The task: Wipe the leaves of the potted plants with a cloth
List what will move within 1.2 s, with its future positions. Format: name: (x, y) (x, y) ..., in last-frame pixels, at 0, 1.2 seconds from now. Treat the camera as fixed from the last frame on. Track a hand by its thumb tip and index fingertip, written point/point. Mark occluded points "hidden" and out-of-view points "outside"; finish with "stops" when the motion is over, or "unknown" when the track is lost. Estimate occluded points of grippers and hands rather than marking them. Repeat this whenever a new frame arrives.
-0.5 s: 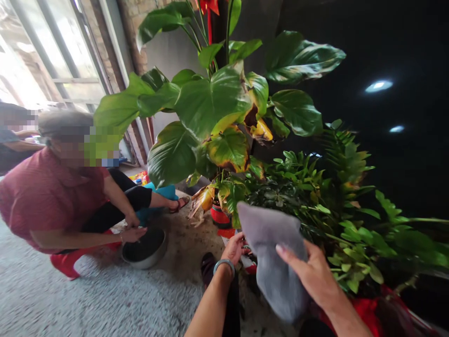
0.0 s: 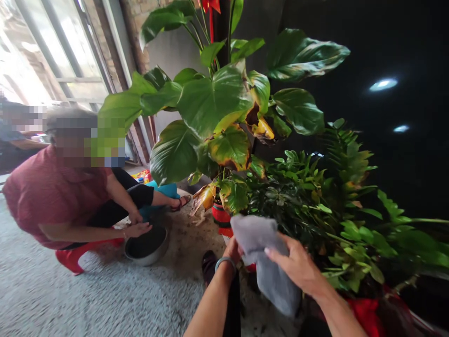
gray cloth with yellow underside: (267, 259) (313, 226)
right hand: (267, 251)/(261, 243) (309, 232)/(309, 234)

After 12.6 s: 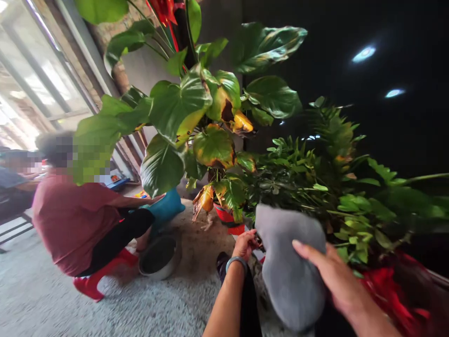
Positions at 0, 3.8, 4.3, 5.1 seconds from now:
gray cloth with yellow underside: (292, 262) (266, 218) (284, 217) (286, 273)
left hand: (258, 233)/(256, 232) (241, 224)/(253, 226) stops
right hand: (292, 241)/(293, 240) (267, 220)/(266, 216) (286, 217)/(285, 214) (293, 254)/(293, 255)

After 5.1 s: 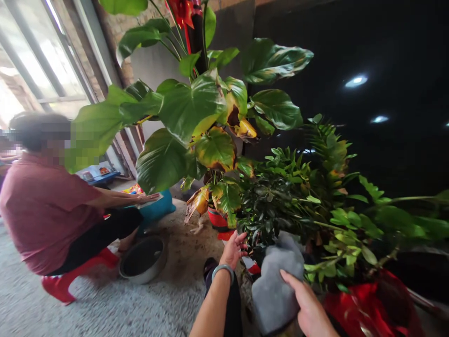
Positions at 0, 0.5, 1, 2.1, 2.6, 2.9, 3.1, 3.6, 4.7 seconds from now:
gray cloth with yellow underside: (277, 284) (282, 274) (276, 246) (262, 270) (249, 265) (250, 270) (250, 272) (248, 252) (266, 225)
left hand: (236, 231)/(247, 234) (248, 235)/(247, 237) (246, 234)/(245, 236) (252, 265)/(254, 261) (245, 262)/(243, 261) (244, 265)/(240, 264) (243, 265)/(240, 264) (234, 238)/(238, 236) (262, 220)/(257, 213)
right hand: (285, 264)/(285, 265) (286, 255)/(285, 257) (279, 244)/(278, 243) (262, 268)/(261, 272) (256, 257)/(260, 258) (301, 228)/(309, 226) (302, 221)/(307, 224) (295, 228)/(298, 238) (295, 236)/(296, 242)

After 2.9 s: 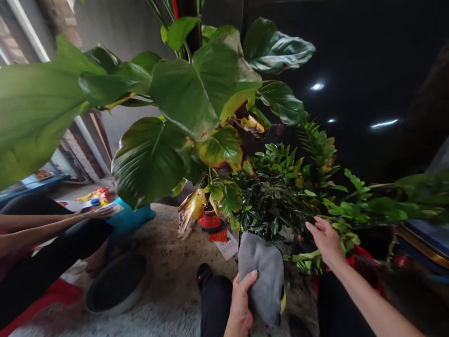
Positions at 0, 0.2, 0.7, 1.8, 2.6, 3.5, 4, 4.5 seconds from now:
gray cloth with yellow underside: (262, 275) (262, 278) (263, 259) (279, 227) (285, 241) (253, 202) (249, 203) (265, 213)
left hand: (256, 271)/(249, 270) (255, 272)/(249, 270) (249, 247)/(248, 242) (275, 222)/(267, 215) (286, 235)/(275, 231) (251, 207)/(248, 206) (248, 207)/(245, 206) (266, 218)/(254, 213)
right hand: (304, 223)/(308, 220) (302, 216)/(304, 217) (298, 224)/(301, 233) (301, 232)/(300, 237) (298, 236)/(299, 241) (295, 232)/(299, 242) (299, 236)/(301, 243) (299, 236)/(299, 241)

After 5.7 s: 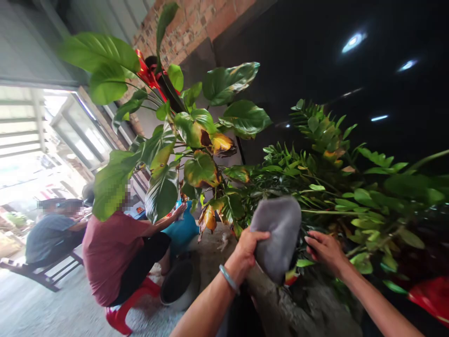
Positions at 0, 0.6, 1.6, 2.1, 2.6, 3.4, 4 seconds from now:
gray cloth with yellow underside: (276, 236) (278, 259) (269, 256) (261, 249) (251, 238) (234, 222) (230, 209)
left hand: (269, 236)/(267, 227) (271, 246)/(271, 238) (261, 251)/(259, 244) (256, 246)/(254, 240) unknown
right hand: (303, 237)/(301, 238) (304, 238)/(303, 239) (301, 241)/(303, 243) (299, 241)/(305, 246) stops

